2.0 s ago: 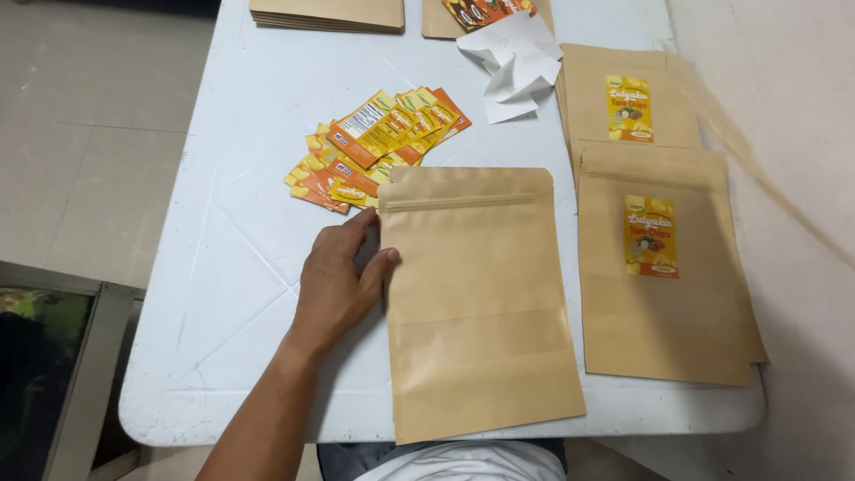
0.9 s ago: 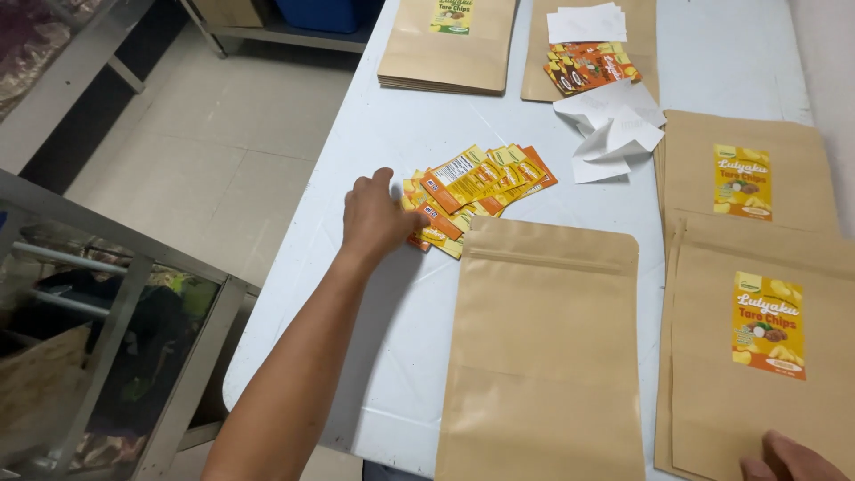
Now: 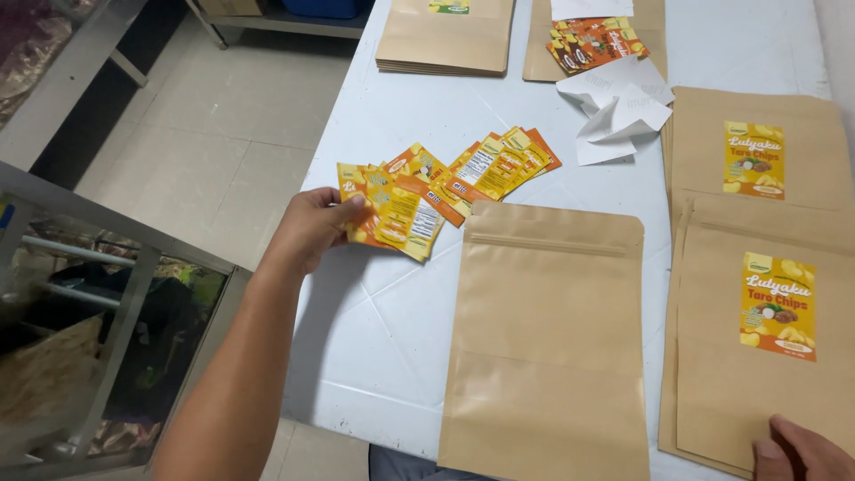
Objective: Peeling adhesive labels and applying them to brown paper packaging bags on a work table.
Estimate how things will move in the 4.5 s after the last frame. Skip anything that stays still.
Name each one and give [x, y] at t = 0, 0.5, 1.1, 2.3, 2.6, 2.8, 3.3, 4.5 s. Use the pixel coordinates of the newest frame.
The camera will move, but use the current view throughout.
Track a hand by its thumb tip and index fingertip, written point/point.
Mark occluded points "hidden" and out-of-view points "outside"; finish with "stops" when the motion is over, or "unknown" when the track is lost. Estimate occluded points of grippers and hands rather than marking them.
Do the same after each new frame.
yellow taro chips label: [358, 200] [332, 208] [489, 306] [524, 375] [524, 370] [526, 367] [526, 366] [546, 334]
left hand: [365, 203]/[353, 208] [321, 207]/[320, 218] [467, 308]/[431, 286] [563, 377]/[525, 378] [558, 373]/[520, 374] [557, 372]/[519, 372] [557, 372]/[518, 373] [560, 365]/[553, 355]
right hand: [762, 436]/[777, 417] [767, 432]/[781, 415] [637, 378]/[640, 353] [581, 386]/[603, 375] [577, 388]/[596, 378] [576, 386]/[591, 380] [573, 386]/[592, 386] [598, 376]/[634, 366]

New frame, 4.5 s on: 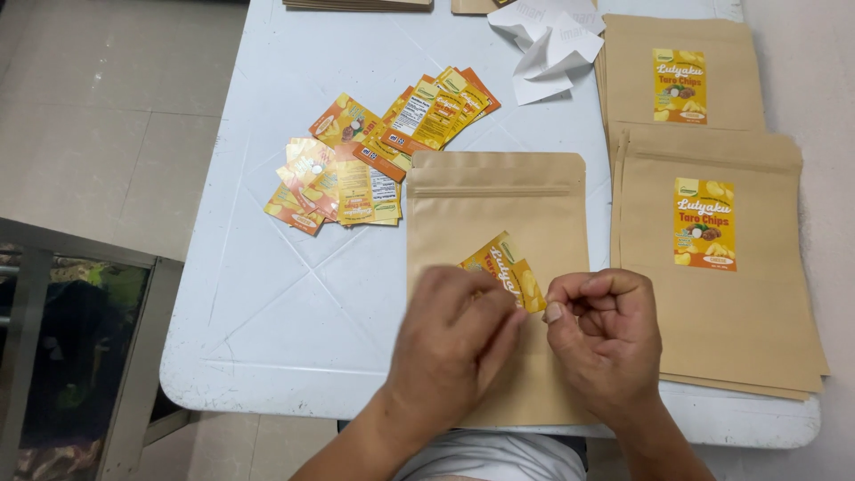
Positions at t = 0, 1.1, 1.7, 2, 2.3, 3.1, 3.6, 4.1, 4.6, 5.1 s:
yellow taro chips label: [501, 278] [512, 341] [562, 327] [572, 326] [542, 339] [509, 252] stops
left hand: [518, 307]/[510, 297] [494, 321]/[494, 327] [464, 307]/[417, 254] [475, 304]/[440, 248] [530, 321]/[518, 274] [503, 254]/[466, 217] [495, 266]/[489, 250] [496, 271]/[488, 255] [497, 273]/[489, 255] [501, 278]/[492, 257]
right hand: [554, 312]/[588, 296] [543, 323]/[528, 317] [556, 332]/[545, 325] [567, 331]/[556, 326] [541, 337]/[526, 329] [529, 272]/[529, 277] [528, 275]/[547, 274] [529, 277]/[547, 277] [531, 275]/[547, 277] [527, 275]/[550, 268]

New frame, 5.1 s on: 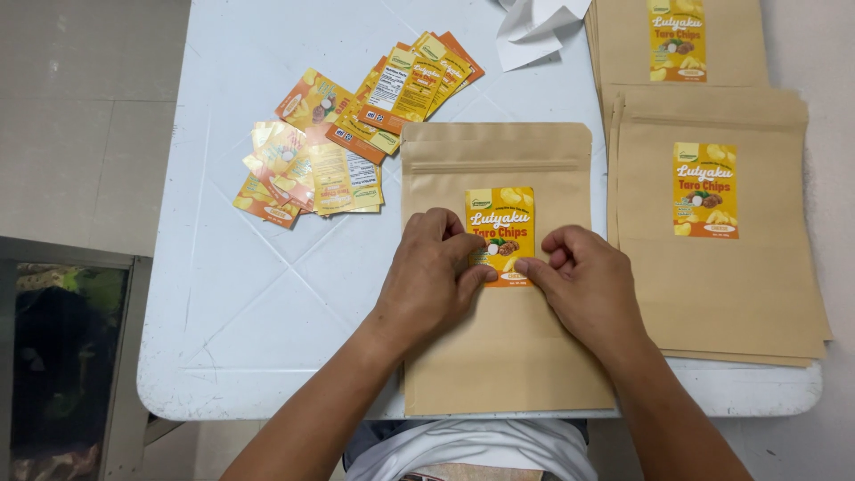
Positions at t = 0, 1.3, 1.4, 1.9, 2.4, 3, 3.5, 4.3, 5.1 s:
brown paper pouch: [501, 262] [501, 262] [501, 262] [501, 262] [501, 262] [508, 317] [500, 324] [787, 190] [723, 245]
yellow taro chips label: [500, 237] [504, 219] [498, 206] [485, 223] [482, 234] [499, 265] [497, 287] [793, 152] [714, 208]
white label backing paper: hidden [483, 220] [505, 234] [369, 318] outside [497, 3] stops
left hand: [491, 267]/[481, 245] [495, 222]/[450, 157] [480, 235]/[445, 154] [354, 328]/[338, 284] [488, 16]/[466, 3] [386, 223]/[378, 199] [353, 300]/[347, 270] [350, 302]/[344, 273] [276, 190]/[259, 169]
right hand: [519, 261]/[542, 252] [514, 204]/[512, 202] [511, 208]/[509, 204] [447, 263]/[457, 220] [452, 271]/[438, 227] [449, 333]/[459, 282] [469, 458]/[467, 410] [835, 369]/[830, 318] [546, 350]/[553, 318]

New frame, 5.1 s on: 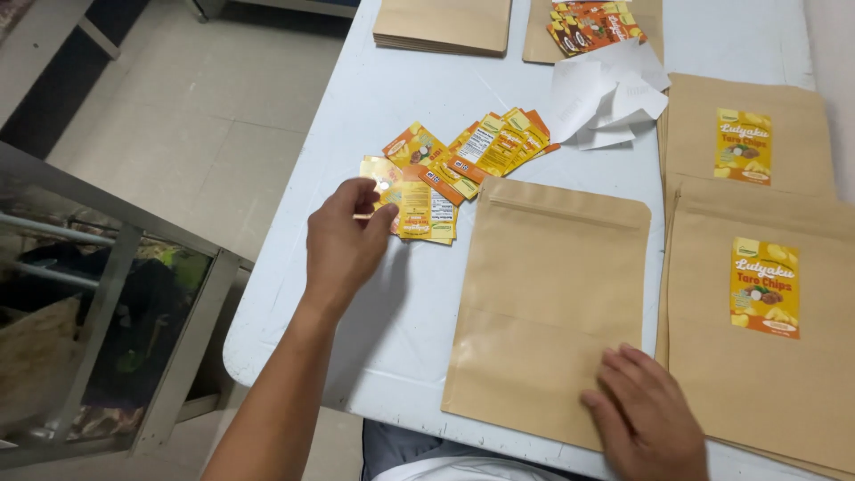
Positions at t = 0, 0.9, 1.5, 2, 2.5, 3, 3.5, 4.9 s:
yellow taro chips label: [375, 203] [350, 188] [538, 334] [529, 358] [532, 357] [537, 349] [536, 349] [566, 306]
left hand: [387, 206]/[376, 188] [322, 192]/[321, 205] [485, 343]/[464, 330] [558, 357]/[521, 361] [566, 366]/[523, 366] [564, 361]/[522, 364] [563, 360]/[522, 362] [571, 352]/[572, 350]
right hand: [590, 398]/[600, 369] [574, 391]/[583, 364] [564, 362]/[571, 327] [575, 373]/[586, 353] [582, 374]/[604, 361] [582, 375]/[599, 372] [581, 372]/[598, 373] [590, 359]/[620, 355]

